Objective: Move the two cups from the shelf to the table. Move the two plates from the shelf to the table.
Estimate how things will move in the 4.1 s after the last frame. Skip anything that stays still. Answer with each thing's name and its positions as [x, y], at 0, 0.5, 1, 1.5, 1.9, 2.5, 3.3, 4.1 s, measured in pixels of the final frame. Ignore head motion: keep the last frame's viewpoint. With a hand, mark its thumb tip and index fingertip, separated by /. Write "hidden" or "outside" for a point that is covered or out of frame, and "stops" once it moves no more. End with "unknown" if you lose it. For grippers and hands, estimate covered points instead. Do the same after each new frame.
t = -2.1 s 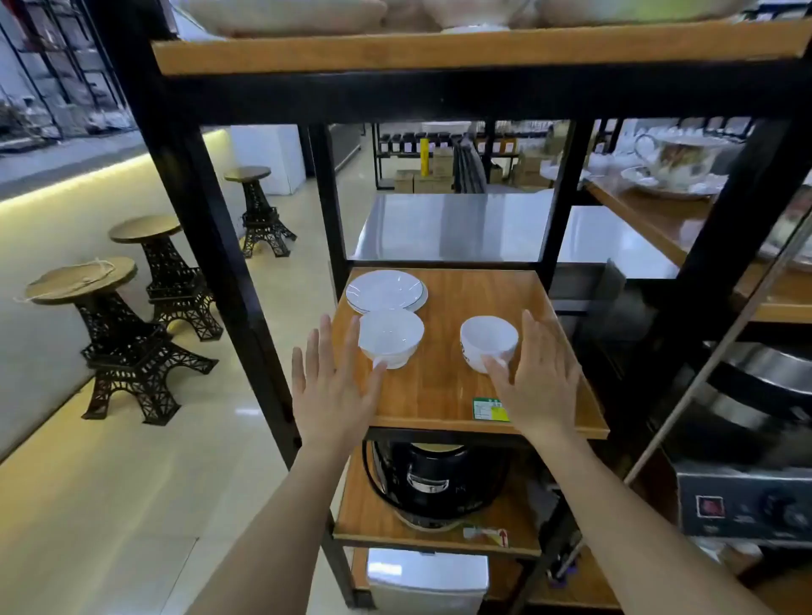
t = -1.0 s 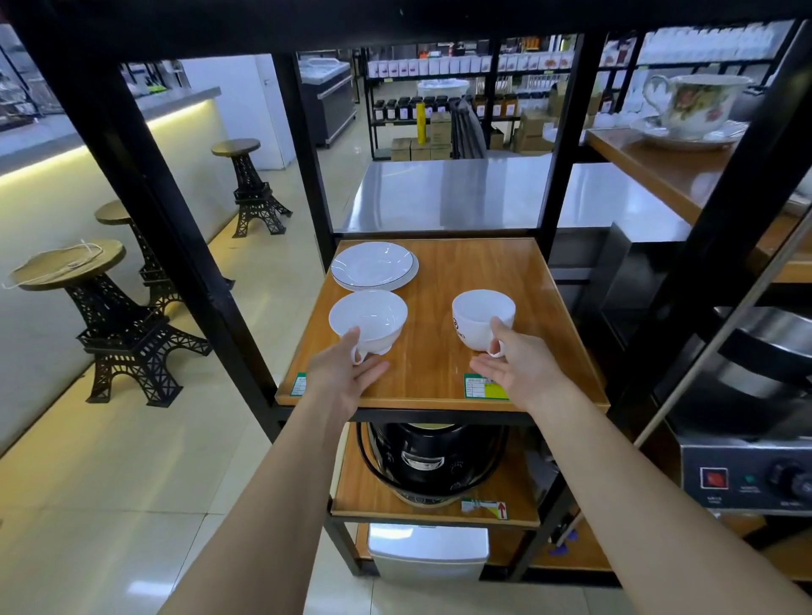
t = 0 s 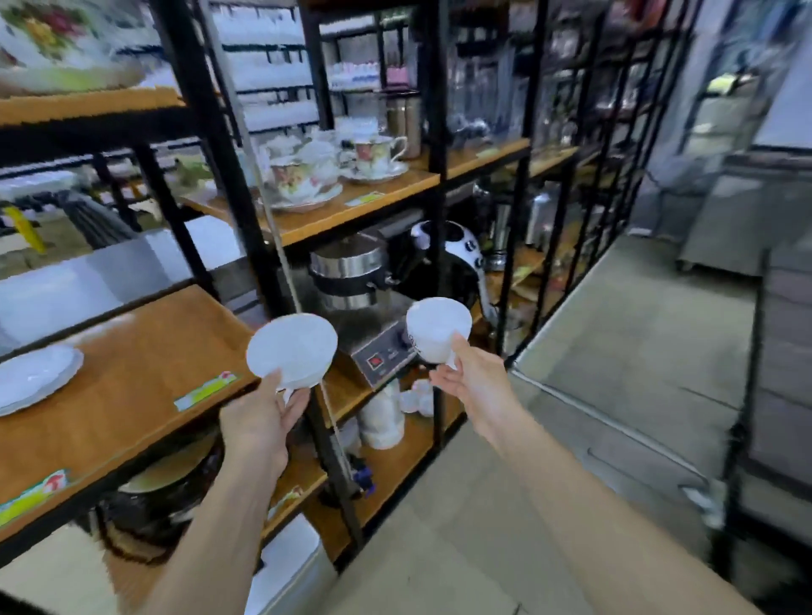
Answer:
wide white cup: [292, 351] [810, 353] outside outside outside outside outside hidden
small white cup with logo: [439, 328] outside outside outside outside outside outside hidden
left hand: [279, 370]/[282, 372] [775, 367]/[750, 367] outside outside outside outside outside [353, 447]/[296, 440]
right hand: [451, 333]/[447, 356] outside outside outside outside outside outside [408, 408]/[402, 353]

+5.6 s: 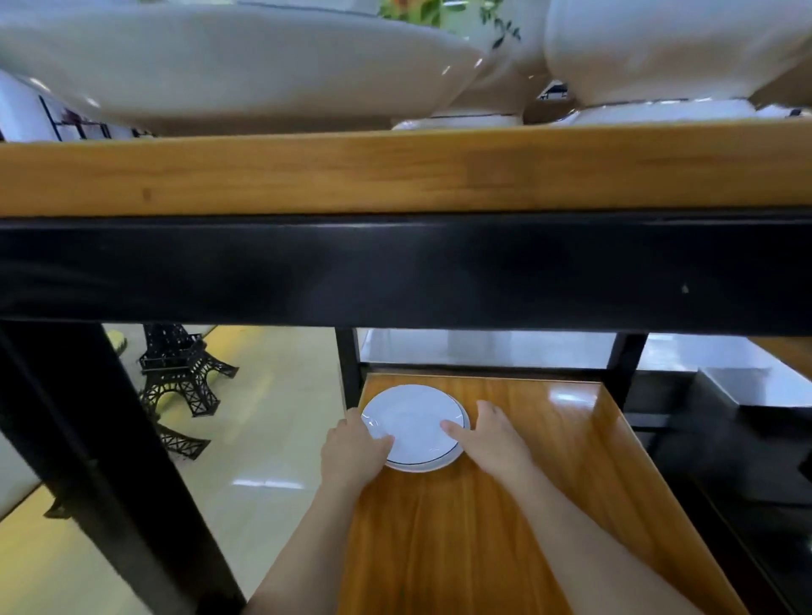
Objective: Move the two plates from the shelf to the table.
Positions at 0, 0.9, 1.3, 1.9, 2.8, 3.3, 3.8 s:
white saucer with dark rim: [412, 422] [455, 480] outside hidden hidden hidden hidden
plain white plate: [417, 432] [443, 475] outside outside hidden hidden hidden
left hand: [387, 433]/[361, 421] [428, 472]/[397, 442] [468, 610]/[430, 583] outside unknown
right hand: [442, 418]/[475, 406] [463, 462]/[491, 436] [531, 588]/[559, 552] outside unknown

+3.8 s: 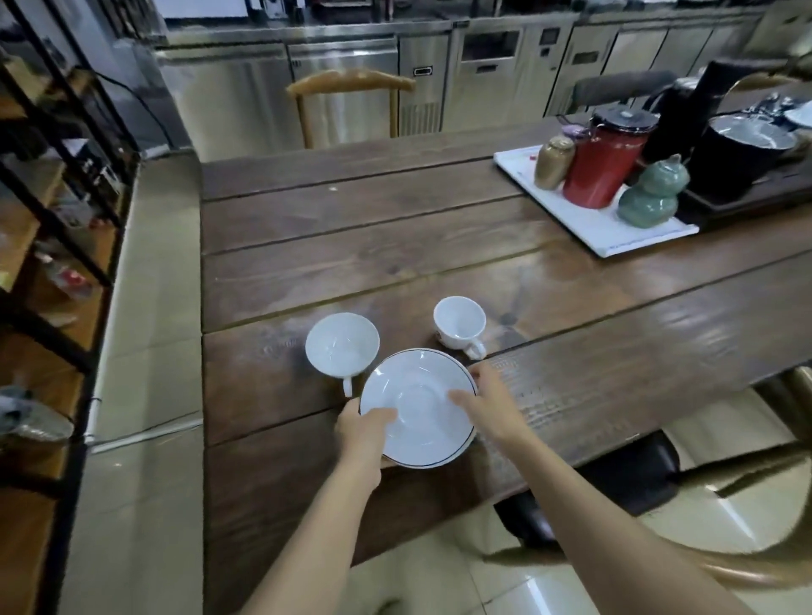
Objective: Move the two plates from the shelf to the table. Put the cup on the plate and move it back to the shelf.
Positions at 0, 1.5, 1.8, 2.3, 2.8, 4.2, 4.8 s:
small white cup with logo: [459, 323] [459, 323] [459, 323] [459, 323] [459, 323] [459, 321] [531, 305]
white saucer with dark rim: [419, 407] [415, 396] [455, 352] [581, 339] [551, 351] stops
left hand: [392, 412]/[384, 395] [386, 386]/[380, 391] [420, 347]/[413, 354] [547, 333]/[548, 330] [530, 350]/[497, 346] [462, 352]/[432, 308] [538, 328]/[506, 297]
right hand: [450, 392]/[459, 377] [447, 379]/[462, 375] [486, 333]/[505, 328] [606, 330]/[621, 327] [572, 341]/[586, 341] [479, 341]/[465, 296] [540, 330]/[531, 289]

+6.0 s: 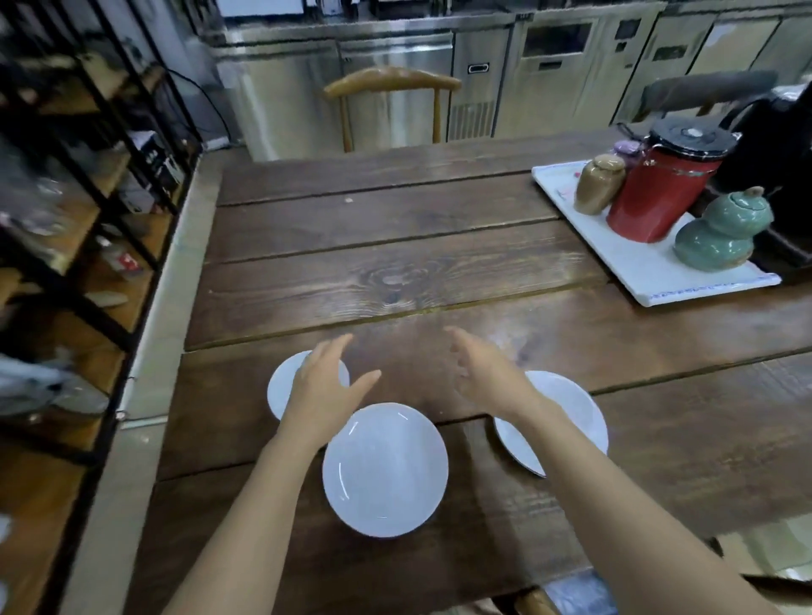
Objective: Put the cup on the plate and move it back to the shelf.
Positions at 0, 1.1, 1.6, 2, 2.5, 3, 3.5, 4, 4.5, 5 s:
wide white cup: [294, 383] [345, 402] [379, 451] [384, 453] [384, 453] [168, 539] hidden hidden hidden hidden
plain white plate: [386, 469] [386, 469] [386, 469] [386, 469] [380, 473] [179, 567] hidden hidden hidden hidden
left hand: [376, 368]/[350, 328] [340, 446]/[321, 374] [376, 501]/[356, 423] [340, 424]/[315, 407] [351, 443]/[339, 446] [94, 573]/[85, 576] unknown
right hand: [461, 373]/[443, 324] [346, 443]/[361, 378] [383, 499]/[388, 423] [439, 430]/[449, 431] [403, 464]/[426, 450] [203, 506]/[240, 465] unknown

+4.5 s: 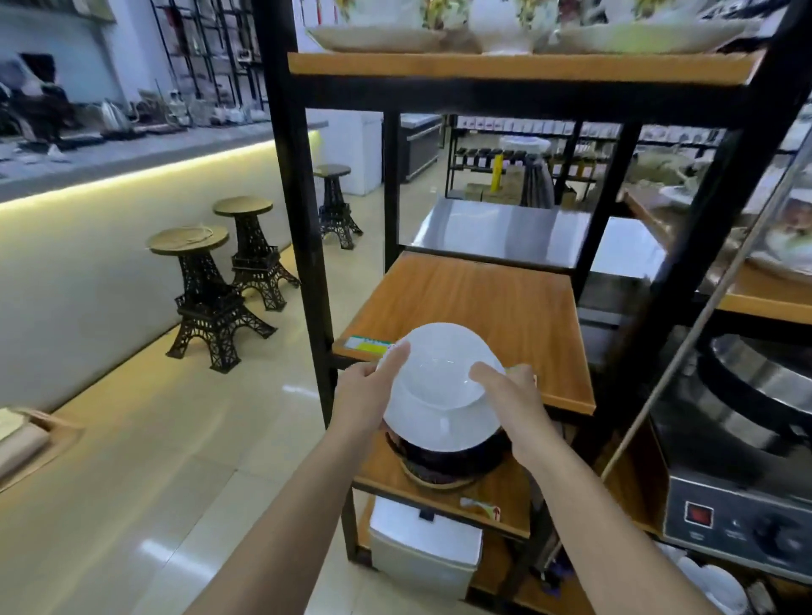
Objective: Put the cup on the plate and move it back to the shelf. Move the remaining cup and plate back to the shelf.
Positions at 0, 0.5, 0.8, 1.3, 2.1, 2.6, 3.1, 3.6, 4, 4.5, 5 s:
wide white cup: [440, 366] [421, 287] [415, 271] stops
plain white plate: [443, 392] [421, 300] [415, 283] [413, 288] stops
left hand: [405, 342]/[406, 368] [397, 265]/[391, 289] [394, 263]/[388, 275] [390, 266]/[385, 277] [383, 251]/[361, 254] [495, 331]/[467, 309] outside unknown
right hand: [468, 364]/[482, 369] [439, 285]/[452, 293] [431, 271]/[441, 279] [427, 276]/[443, 287] [438, 270]/[472, 268] [525, 363]/[579, 340] outside unknown

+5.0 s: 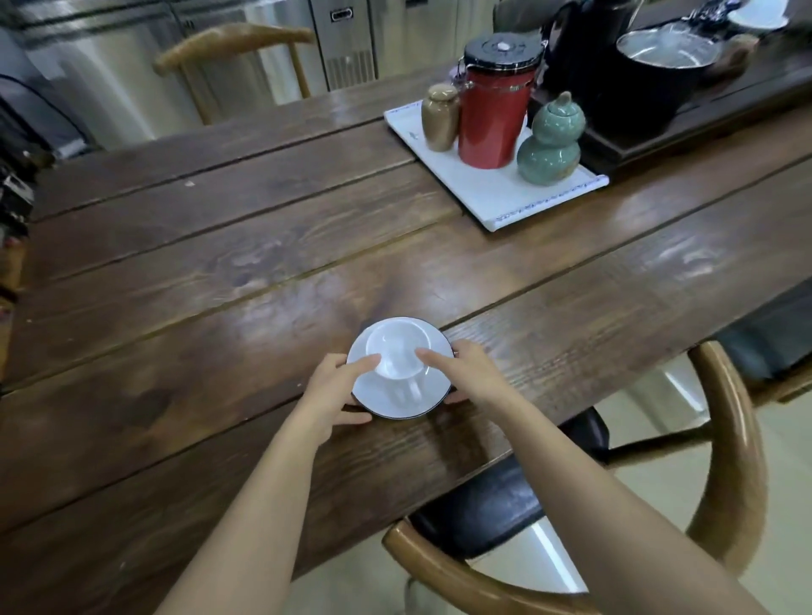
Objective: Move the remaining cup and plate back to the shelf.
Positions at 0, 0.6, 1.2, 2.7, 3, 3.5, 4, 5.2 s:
small white cup with logo: [398, 351] [274, 406] hidden hidden hidden hidden hidden hidden
white saucer with dark rim: [401, 370] [284, 431] hidden hidden hidden hidden hidden hidden
left hand: [380, 355]/[365, 361] [247, 430]/[234, 415] unknown
right hand: [416, 349]/[429, 356] [304, 398]/[340, 379] unknown

